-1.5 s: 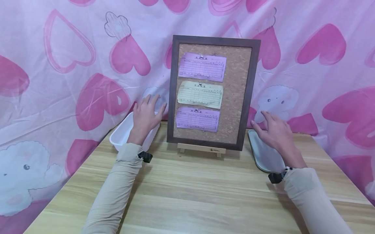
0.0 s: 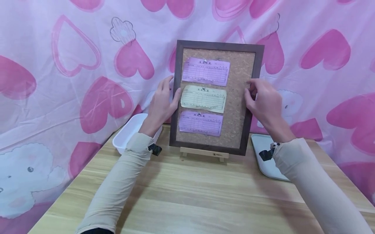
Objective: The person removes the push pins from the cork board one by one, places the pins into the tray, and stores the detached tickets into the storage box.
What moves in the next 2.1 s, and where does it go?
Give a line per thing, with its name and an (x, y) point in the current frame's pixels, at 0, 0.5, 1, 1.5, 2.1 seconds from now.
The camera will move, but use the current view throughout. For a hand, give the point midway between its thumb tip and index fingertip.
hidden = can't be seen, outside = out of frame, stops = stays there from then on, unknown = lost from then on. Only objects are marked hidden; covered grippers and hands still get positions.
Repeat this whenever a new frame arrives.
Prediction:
left hand: (177, 81) (183, 73) (183, 67) (186, 69) (186, 71)
right hand: (248, 85) (237, 79) (223, 75) (215, 68) (210, 61)

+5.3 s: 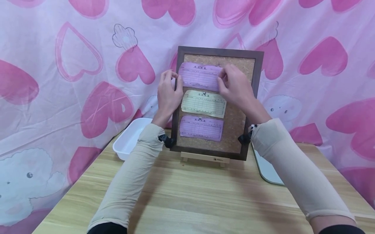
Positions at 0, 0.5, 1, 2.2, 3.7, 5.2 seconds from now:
purple paper ticket: (200, 77) (196, 74) (193, 79) (168, 92) (150, 109) (143, 136)
small metal push pin: (219, 77) (233, 85) (246, 98) (272, 123) (273, 130) (271, 142)
left hand: (180, 76) (173, 77) (168, 81) (144, 94) (128, 106) (141, 119)
right hand: (221, 77) (236, 85) (249, 99) (274, 123) (275, 130) (274, 144)

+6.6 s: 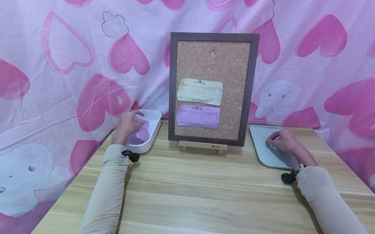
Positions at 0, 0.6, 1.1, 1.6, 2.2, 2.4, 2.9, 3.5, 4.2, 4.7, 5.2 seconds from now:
left hand: (142, 119) (144, 124) (146, 115) (151, 105) (163, 98) (164, 96) (174, 88) (178, 84) (178, 90) stops
right hand: (270, 143) (269, 142) (267, 137) (266, 125) (259, 116) (255, 114) (232, 107) (212, 94) (206, 84) (204, 81) (201, 81)

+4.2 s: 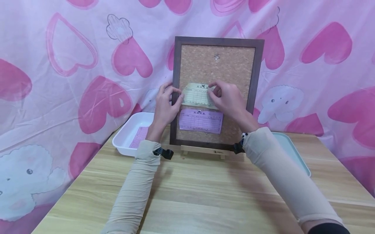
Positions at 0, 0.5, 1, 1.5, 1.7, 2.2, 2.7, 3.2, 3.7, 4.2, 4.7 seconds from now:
pale yellow paper ticket: (200, 96) (200, 96) (198, 96) (198, 96) (198, 96) (198, 96) (198, 96) (201, 96) (202, 97) (199, 99) (192, 99)
small metal push pin: (203, 86) (203, 86) (203, 85) (203, 85) (203, 85) (203, 86) (203, 89) (211, 96) (221, 101) (235, 112) (253, 120)
left hand: (182, 94) (182, 95) (182, 95) (182, 95) (182, 95) (182, 95) (182, 95) (182, 95) (181, 94) (176, 92) (169, 94)
right hand: (209, 88) (207, 85) (205, 85) (204, 84) (204, 85) (204, 86) (205, 89) (215, 95) (225, 100) (238, 113) (255, 121)

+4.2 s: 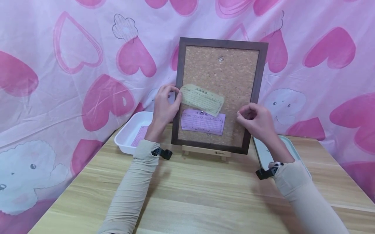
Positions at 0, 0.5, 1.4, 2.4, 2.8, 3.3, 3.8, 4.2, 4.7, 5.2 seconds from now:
pale yellow paper ticket: (202, 99) (198, 101) (172, 108) (148, 119) (144, 125) (146, 131) (147, 133) (147, 133) (148, 139) (148, 139)
small metal push pin: (238, 114) (255, 122) (266, 130) (272, 134) (273, 136) (272, 141) (271, 151) stops
left hand: (180, 92) (172, 94) (147, 98) (137, 99) (138, 104) (141, 113) (141, 117) (140, 116) (143, 108) (154, 103)
right hand: (241, 114) (257, 123) (270, 130) (275, 134) (275, 135) (274, 144) (274, 153) (273, 154) (272, 147) (269, 137)

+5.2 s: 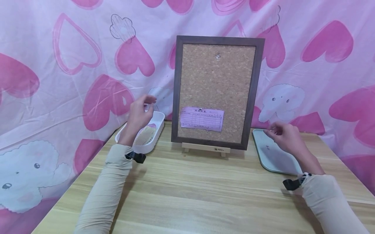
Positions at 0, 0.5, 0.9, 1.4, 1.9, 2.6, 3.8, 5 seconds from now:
purple paper ticket: (202, 119) (202, 119) (202, 119) (202, 119) (202, 119) (197, 118) (194, 119) (199, 118)
small metal push pin: (200, 109) (200, 109) (200, 109) (200, 109) (200, 109) (200, 109) (200, 110) (213, 114)
left hand: (153, 102) (166, 101) (176, 107) (183, 112) (183, 113) stops
right hand: (268, 132) (265, 124) (254, 124) (237, 123) (219, 120) (206, 113) (201, 111) (214, 115)

